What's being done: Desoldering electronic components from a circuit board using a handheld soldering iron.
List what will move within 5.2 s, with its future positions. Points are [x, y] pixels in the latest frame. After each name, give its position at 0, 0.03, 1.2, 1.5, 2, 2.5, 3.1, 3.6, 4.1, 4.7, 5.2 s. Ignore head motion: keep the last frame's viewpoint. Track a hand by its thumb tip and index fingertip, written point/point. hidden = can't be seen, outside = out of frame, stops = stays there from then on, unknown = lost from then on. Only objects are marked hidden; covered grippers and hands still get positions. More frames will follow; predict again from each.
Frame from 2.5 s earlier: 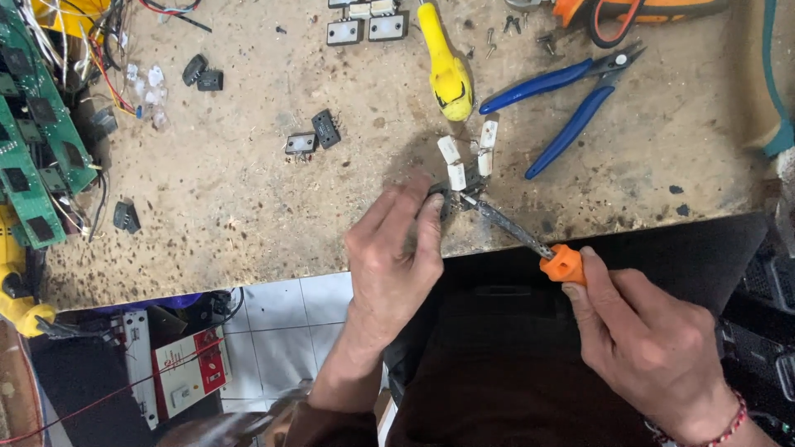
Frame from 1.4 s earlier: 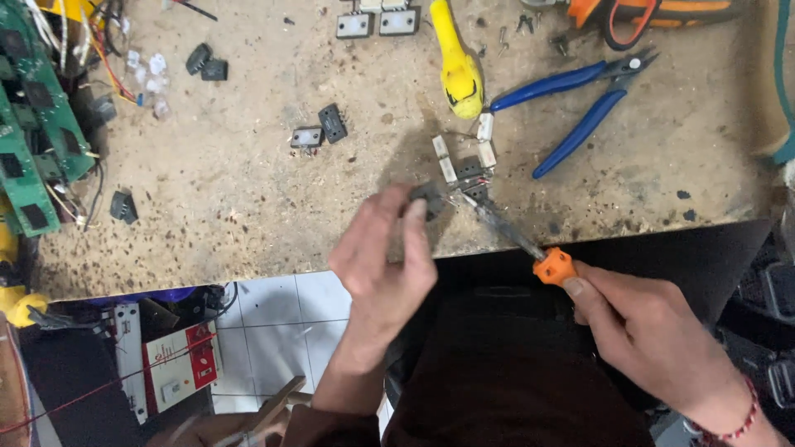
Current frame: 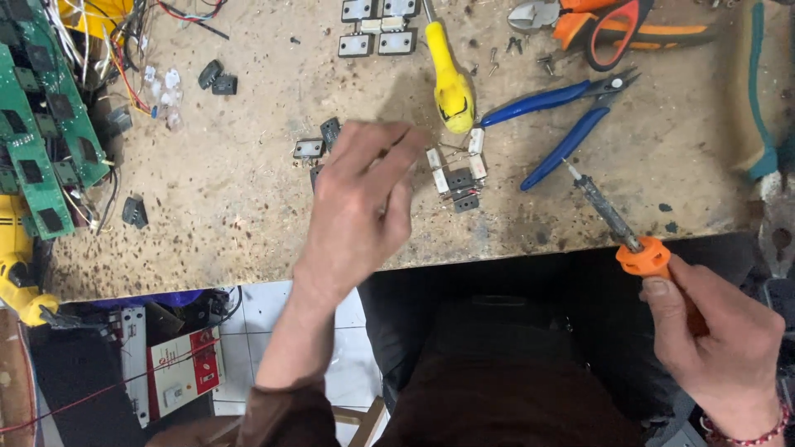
orange-handled soldering iron: [643, 257] [647, 258] [618, 268] [603, 273] [601, 261] [561, 268] [565, 270] [578, 269] [587, 273] [579, 264] [572, 267]
transistor and white ceramic resistor assembly: [460, 178] [460, 178] [444, 203] [442, 204] [427, 208] [422, 208] [420, 206] [394, 202] [442, 200] stops
left hand: [407, 163]/[428, 145] [412, 160]/[437, 138] [421, 213]/[415, 172] [414, 220]/[414, 185] [400, 216]/[402, 183] [405, 222]/[400, 183] [398, 219]/[397, 187] [385, 182]/[391, 169] [414, 190]/[415, 187] [415, 183]/[414, 171] [413, 189]/[423, 169]
right hand: [653, 282]/[657, 258] [655, 283]/[659, 260] [630, 292]/[637, 268] [616, 299]/[627, 268] [610, 283]/[622, 260] [569, 288]/[582, 256] [572, 294]/[586, 257] [585, 291]/[600, 258] [592, 294]/[608, 260] [585, 288]/[602, 252] [578, 293]/[593, 255]

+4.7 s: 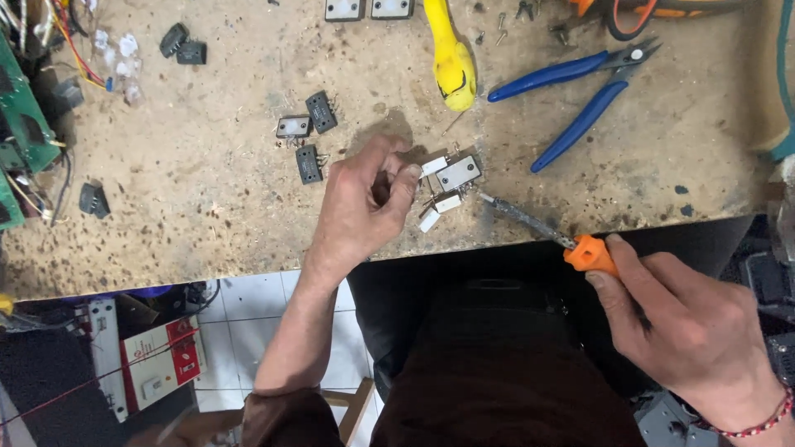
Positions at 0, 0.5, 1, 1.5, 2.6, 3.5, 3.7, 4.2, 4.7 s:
orange-handled soldering iron: [588, 253] [581, 257] [571, 267] [569, 266] [566, 268] [566, 269] [570, 266] [580, 269] [580, 268]
transistor and white ceramic resistor assembly: [446, 185] [444, 184] [447, 181] [448, 181] [452, 181] [467, 199] [474, 195] [465, 192] [465, 190]
left hand: [415, 169]/[414, 155] [416, 176]/[426, 153] [414, 190]/[465, 172] [426, 180]/[463, 173] [430, 178]/[469, 170] [439, 172]/[507, 158] [458, 190]/[500, 147] [452, 188]/[484, 134] [450, 190]/[487, 150]
right hand: [594, 278]/[613, 240] [587, 283]/[603, 244] [578, 292]/[597, 254] [576, 294]/[596, 252] [573, 296]/[591, 257] [571, 299]/[595, 258] [577, 299]/[595, 256] [587, 295]/[606, 256] [586, 294]/[607, 254]

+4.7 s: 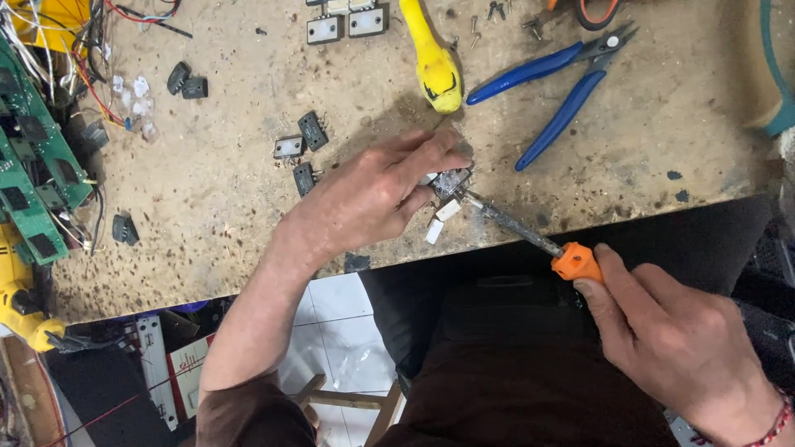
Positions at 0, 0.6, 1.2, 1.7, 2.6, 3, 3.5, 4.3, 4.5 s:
orange-handled soldering iron: [574, 262] [566, 265] [552, 273] [559, 266] [554, 270] [560, 267] [574, 262] [575, 272] [573, 271]
left hand: [434, 196]/[464, 154] [434, 200]/[462, 146] [435, 192]/[457, 147] [436, 189]/[452, 129] [442, 194]/[448, 132] [448, 200]/[457, 137] [432, 201]/[434, 147] [431, 188]/[445, 156] [438, 181]/[442, 153]
right hand: [582, 289]/[600, 246] [574, 289]/[588, 250] [558, 301]/[578, 260] [572, 295]/[566, 258] [561, 299]/[580, 256] [570, 295]/[565, 254] [580, 290]/[596, 247] [584, 298]/[598, 258] [582, 297]/[595, 257]

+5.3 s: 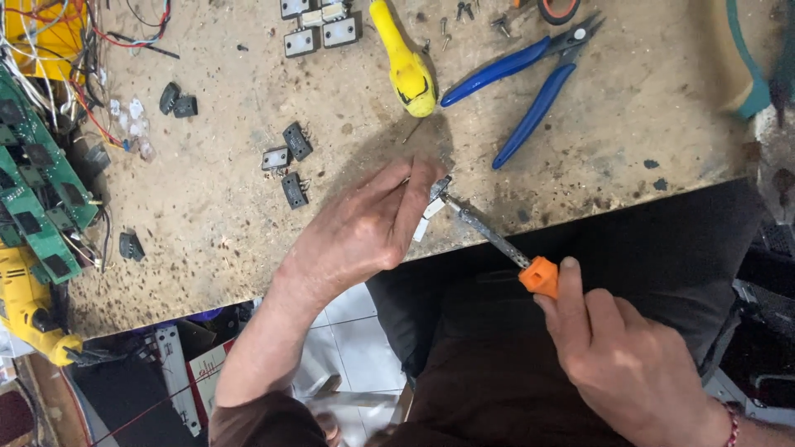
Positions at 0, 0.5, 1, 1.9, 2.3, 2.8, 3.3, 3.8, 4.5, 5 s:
orange-handled soldering iron: [539, 277] [535, 279] [540, 274] [548, 265] [539, 279] [546, 272] [542, 279] [530, 276] [569, 241] [544, 194]
transistor and white ceramic resistor assembly: [434, 202] [431, 207] [429, 208] [430, 208] [436, 204] [436, 203] [440, 201] [430, 210] [446, 223] [458, 221]
left hand: [422, 182]/[427, 158] [410, 183]/[420, 160] [416, 181]/[415, 165] [423, 183]/[419, 166] [431, 182]/[425, 171] [429, 179]/[422, 167] [428, 186]/[421, 172] [412, 199]/[412, 173] [436, 230]/[385, 217] [448, 237]/[387, 224]
right hand: [540, 310]/[566, 261] [533, 304]/[566, 266] [542, 299]/[568, 257] [550, 299]/[569, 254] [539, 307]/[568, 261] [546, 307]/[569, 258] [558, 316]/[539, 282] [533, 315]/[555, 261] [537, 290]/[575, 283] [501, 241]/[516, 223]

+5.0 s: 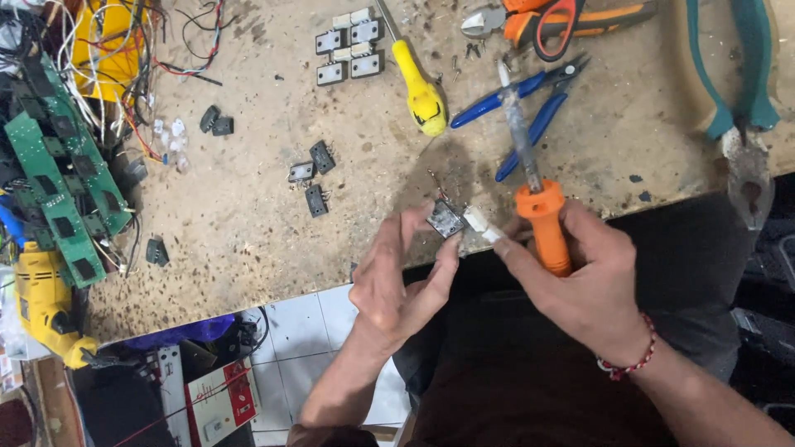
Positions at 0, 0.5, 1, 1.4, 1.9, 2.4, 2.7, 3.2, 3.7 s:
orange-handled soldering iron: [539, 201] [526, 173] [481, 126] [521, 196] [537, 266] [535, 260] [533, 267] [530, 266] [528, 260]
transistor and white ceramic resistor assembly: [465, 221] [452, 212] [443, 216] [422, 201] [426, 201] [429, 208] stops
left hand: [456, 234]/[404, 217] [437, 231]/[395, 195] [409, 225]/[408, 206] [400, 216]/[403, 204] [410, 221]/[406, 203] [411, 222]/[404, 205] [413, 221]/[407, 203] stops
right hand: [502, 242]/[515, 227] [503, 205]/[553, 217] [473, 174]/[514, 170] [535, 222]/[547, 214] [543, 287]/[552, 248] [541, 279]/[549, 241] [540, 295]/[549, 248] stops

